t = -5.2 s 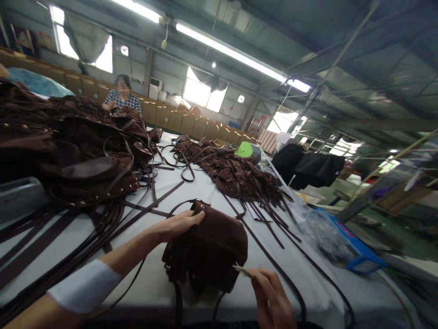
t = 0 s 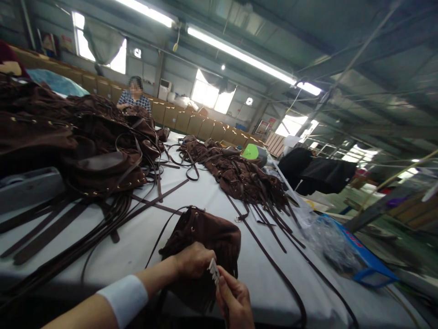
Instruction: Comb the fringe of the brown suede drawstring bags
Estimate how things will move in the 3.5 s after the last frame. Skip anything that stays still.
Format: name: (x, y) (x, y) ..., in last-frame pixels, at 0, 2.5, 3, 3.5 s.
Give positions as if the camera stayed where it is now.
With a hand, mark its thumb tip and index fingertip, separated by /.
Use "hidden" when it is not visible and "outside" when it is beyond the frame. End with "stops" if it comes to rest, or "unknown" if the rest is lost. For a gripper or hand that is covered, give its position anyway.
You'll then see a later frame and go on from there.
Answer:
brown suede fringed drawstring bag: (204, 249) (189, 261) (188, 258) (186, 268)
small pale comb: (215, 273) (246, 308) (250, 283) (206, 279)
left hand: (207, 268)/(210, 267) (233, 257)/(230, 234) (209, 303)/(216, 309) (216, 253)/(219, 248)
right hand: (218, 277)/(209, 268) (244, 312)/(244, 298) (252, 290)/(250, 278) (218, 288)/(206, 270)

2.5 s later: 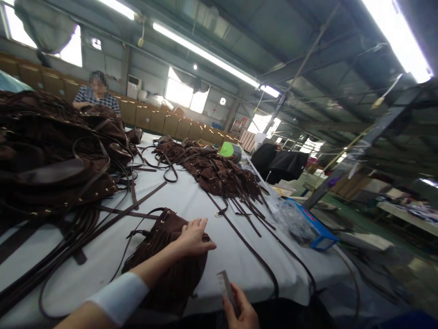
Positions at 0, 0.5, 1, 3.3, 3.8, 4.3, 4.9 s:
brown suede fringed drawstring bag: (170, 260) (168, 258) (168, 267) (160, 241) (160, 256) (159, 255) (156, 259)
small pale comb: (227, 290) (229, 267) (189, 273) hidden (179, 293) (200, 293) (223, 293)
left hand: (212, 247)/(209, 227) (191, 295)/(198, 298) (197, 247)/(201, 241) (204, 232)/(206, 232) (196, 243)/(197, 235) (196, 256)/(200, 236) (189, 288)/(189, 287)
right hand: (224, 293)/(225, 281) (230, 273)/(229, 263) (201, 279)/(189, 265) unknown

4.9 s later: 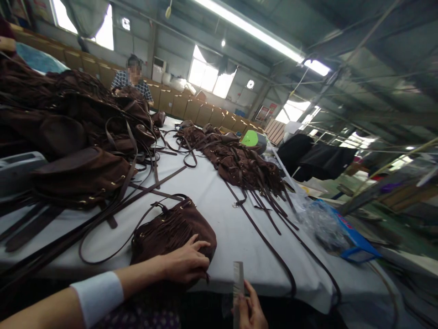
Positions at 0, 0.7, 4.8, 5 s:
brown suede fringed drawstring bag: (175, 239) (174, 246) (197, 249) (198, 247)
small pale comb: (238, 285) (182, 260) (191, 277) (195, 265)
left hand: (205, 274)/(205, 272) (183, 230)/(185, 240) (182, 219)/(187, 208) (181, 262)/(192, 252)
right hand: (242, 291)/(241, 279) (194, 270)/(184, 255) (193, 287)/(194, 270) (196, 277)/(196, 259)

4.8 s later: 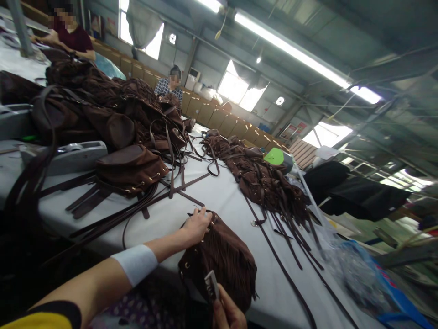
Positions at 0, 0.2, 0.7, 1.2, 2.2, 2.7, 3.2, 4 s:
brown suede fringed drawstring bag: (220, 261) (224, 260) (225, 264) (225, 264) (213, 258) (215, 246) (214, 242) (215, 242)
small pale comb: (212, 288) (218, 277) (220, 284) (222, 275) (226, 255) (228, 259) (229, 262) (218, 275)
left hand: (209, 228)/(214, 218) (206, 270)/(217, 263) (211, 274)/(213, 271) (212, 264)/(214, 262) (215, 314)/(225, 285) (217, 262)/(211, 255) (212, 260)/(220, 256) (207, 262)/(209, 262)
right hand: (215, 300)/(213, 282) (221, 290)/(217, 272) (224, 298)/(219, 279) unknown

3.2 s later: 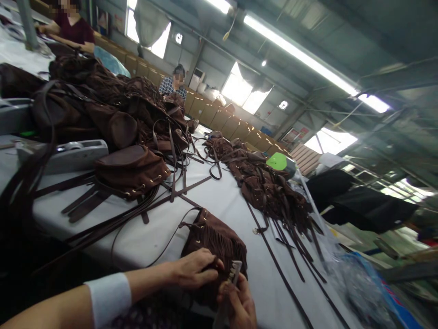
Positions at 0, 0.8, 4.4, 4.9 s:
brown suede fringed drawstring bag: (216, 254) (217, 253) (221, 260) (220, 263)
small pale comb: (233, 279) (220, 292) (215, 299) (198, 311)
left hand: (214, 274)/(222, 271) (207, 275)/(210, 275) (208, 266)/(216, 266) (209, 262)/(206, 270)
right hand: (230, 281)/(230, 271) (223, 294)/(218, 279) (218, 304)/(212, 294) (207, 308)/(202, 299)

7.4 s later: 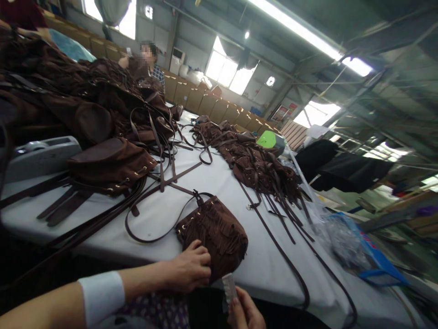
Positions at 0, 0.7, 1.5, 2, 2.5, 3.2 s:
small pale comb: hidden (200, 253) (192, 282) hidden hidden (221, 253)
left hand: (204, 285)/(206, 277) (204, 226)/(208, 217) (204, 226)/(208, 215) (202, 222)/(207, 212) (200, 310)/(206, 306) (210, 268)/(204, 263)

